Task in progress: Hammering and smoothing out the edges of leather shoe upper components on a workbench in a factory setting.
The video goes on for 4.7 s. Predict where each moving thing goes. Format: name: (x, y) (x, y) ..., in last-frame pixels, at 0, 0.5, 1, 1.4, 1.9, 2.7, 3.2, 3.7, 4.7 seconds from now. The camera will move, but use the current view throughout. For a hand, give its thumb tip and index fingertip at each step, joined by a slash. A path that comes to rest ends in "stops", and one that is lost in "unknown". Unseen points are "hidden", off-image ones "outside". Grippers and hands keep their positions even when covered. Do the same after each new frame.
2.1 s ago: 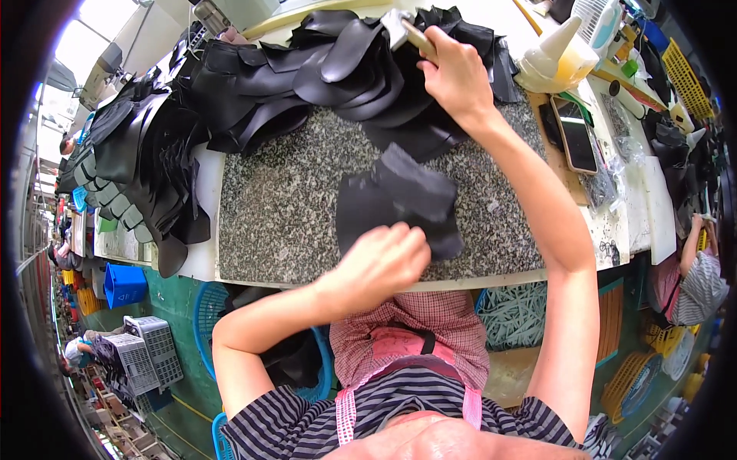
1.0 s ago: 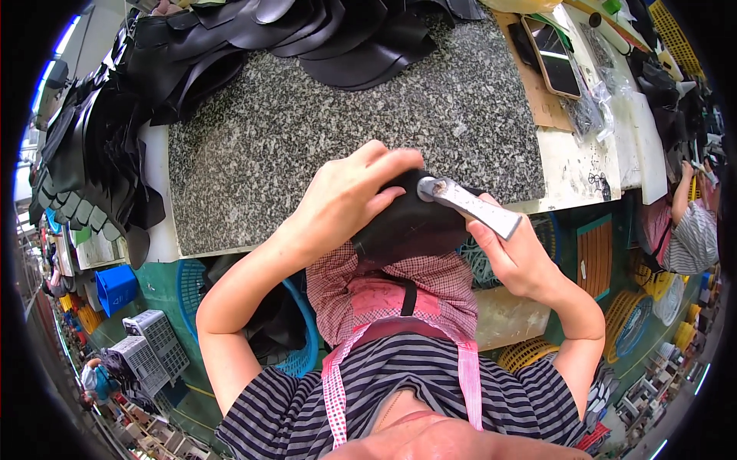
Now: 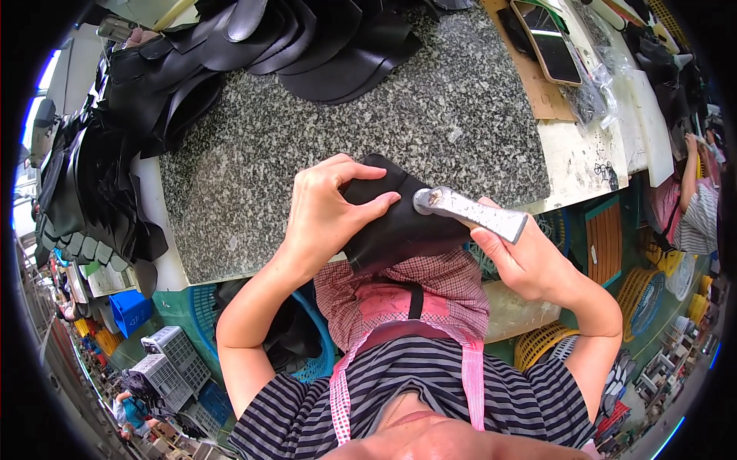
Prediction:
metal hammer with wooden handle: (470, 210) (459, 169) (463, 169) (428, 214) (425, 204) (430, 218) (432, 214) (443, 212) (449, 181)
black leather shoe upper: (402, 215) (406, 215) (405, 213) (395, 217) (386, 214) (389, 216) (384, 215) (385, 218) (428, 195)
left hand: (390, 197)/(379, 170) (389, 199)/(378, 174) (375, 214)/(366, 189) (376, 214)/(368, 191) (361, 228)/(355, 213) (349, 219)/(352, 209) (353, 232)/(350, 211) (356, 232)/(349, 211) (369, 204)/(377, 191)
right hand: (473, 234)/(473, 224) (471, 193)/(468, 185) (461, 197)/(466, 179) (444, 228)/(449, 214) (432, 224)/(442, 209) (436, 242)/(436, 221) (440, 238)/(432, 220) (430, 239)/(443, 220) (450, 202)/(452, 192)

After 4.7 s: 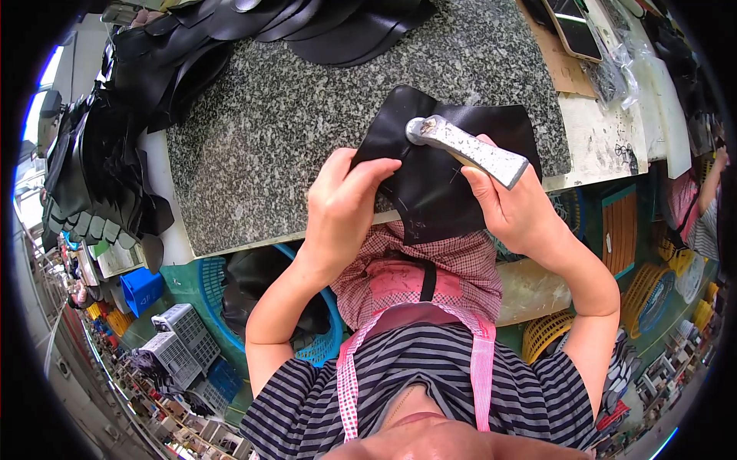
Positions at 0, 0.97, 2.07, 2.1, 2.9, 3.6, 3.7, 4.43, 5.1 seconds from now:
metal hammer with wooden handle: (466, 148) (480, 139) (477, 180) (476, 180) (453, 176) (467, 164) (499, 153) (481, 194) (477, 188)
black leather shoe upper: (443, 163) (440, 165) (461, 154) (461, 154) (458, 154) (464, 148) (461, 151) (472, 151) (473, 152)
left hand: (381, 171)/(391, 157) (388, 178)/(380, 156) (391, 176)/(386, 154) (393, 177)/(386, 154) (401, 182)/(389, 150) (408, 182)/(391, 144) (411, 185)/(391, 144) (389, 165)/(398, 152) (408, 177)/(396, 141)
right hand: (467, 170)/(469, 161) (471, 178)/(477, 158) (481, 196)/(488, 191) (481, 197)/(487, 191) (470, 192)/(475, 173) (482, 189)/(480, 165) (489, 170)/(487, 166) (485, 206)/(492, 198) (490, 211)/(491, 185)

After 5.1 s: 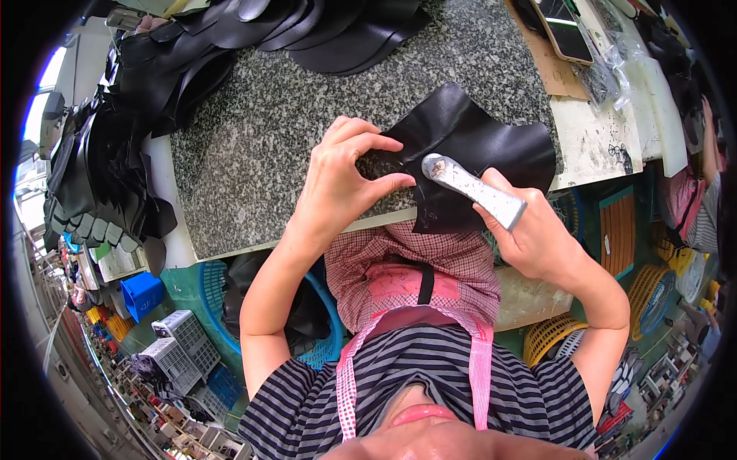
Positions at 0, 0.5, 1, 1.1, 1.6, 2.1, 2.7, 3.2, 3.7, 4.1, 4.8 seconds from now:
metal hammer with wooden handle: (472, 190) (490, 162) (444, 184) (439, 178) (505, 134) (499, 148) (360, 189) (360, 220) (426, 205) (463, 170) (338, 16)
black leather shoe upper: (468, 155) (464, 155) (461, 152) (465, 145) (456, 175) (441, 189) (327, 269) (308, 284) hidden hidden hidden
black leather shoe upper: hidden hidden hidden hidden hidden hidden hidden hidden hidden outside (197, 42)
left hand: (405, 181)/(393, 146) (405, 181)/(393, 144) (399, 183)/(388, 138) (403, 179)/(392, 134) (437, 159)/(417, 91) (420, 164)/(417, 154) (306, 243)/(329, 225) (260, 279)/(279, 273) (189, 226)/(164, 221) (265, 1)/outside (171, 55)/(182, 61)
right hand: (485, 212)/(485, 187) (479, 180)/(492, 165) (452, 195)/(464, 180) (451, 195)/(462, 181) (489, 151)/(485, 136) (450, 188)/(453, 141) (330, 229)/(346, 212) (340, 251)/(341, 239) (402, 230)/(413, 228) (442, 187)/(448, 197) (305, 58)/(334, 5)

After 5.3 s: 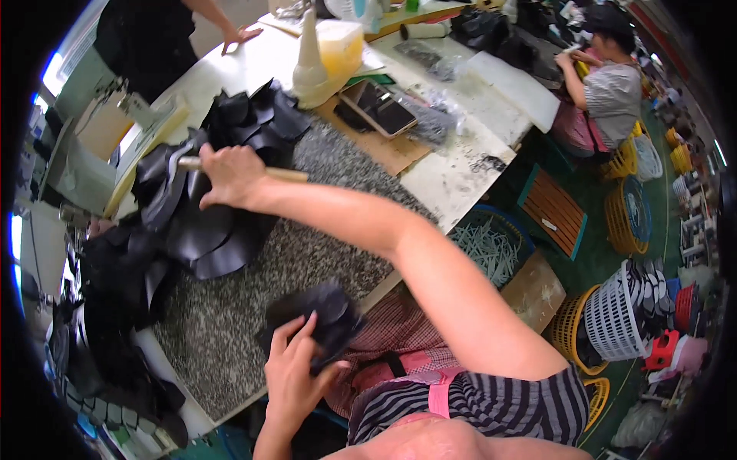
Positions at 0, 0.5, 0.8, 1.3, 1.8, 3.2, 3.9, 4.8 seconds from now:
metal hammer with wooden handle: (219, 167) (405, 241) (399, 287) (389, 282) (380, 259) (359, 289) (359, 290) (366, 258)
black leather shoe upper: (313, 322) (340, 317) (337, 313) (342, 307) (347, 306) (333, 309) (333, 308) (357, 281)
left hand: (345, 364)/(318, 353) (334, 310)/(313, 279) (326, 299)/(313, 282) (332, 297)/(324, 287) (332, 296)/(321, 285) (322, 325)/(311, 318) (324, 322)/(315, 317) (331, 306)/(322, 293)
right hand: (204, 210)/(217, 163) (397, 260)/(407, 254) (407, 296)/(409, 291) (395, 290)/(395, 282) (386, 268)/(389, 263) (367, 300)/(370, 290) (375, 297)/(373, 287) (368, 274)/(362, 262)

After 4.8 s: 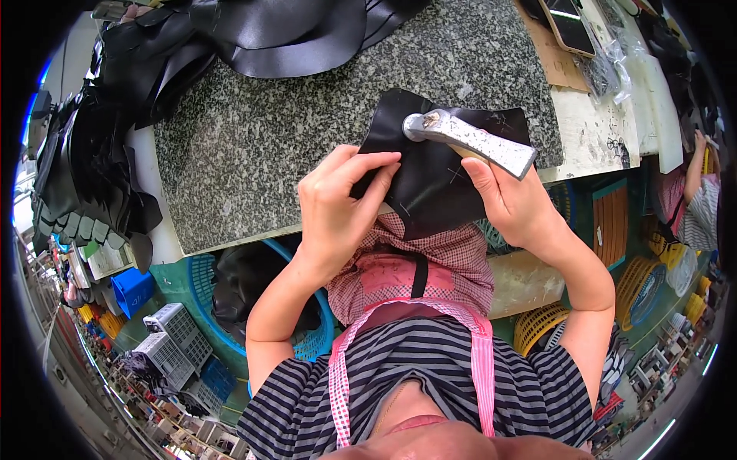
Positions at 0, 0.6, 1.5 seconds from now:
metal hammer with wooden handle: (469, 141) (468, 144) (499, 152)
right hand: (463, 162)/(458, 142) (463, 162)/(465, 157) (479, 167)/(479, 152)

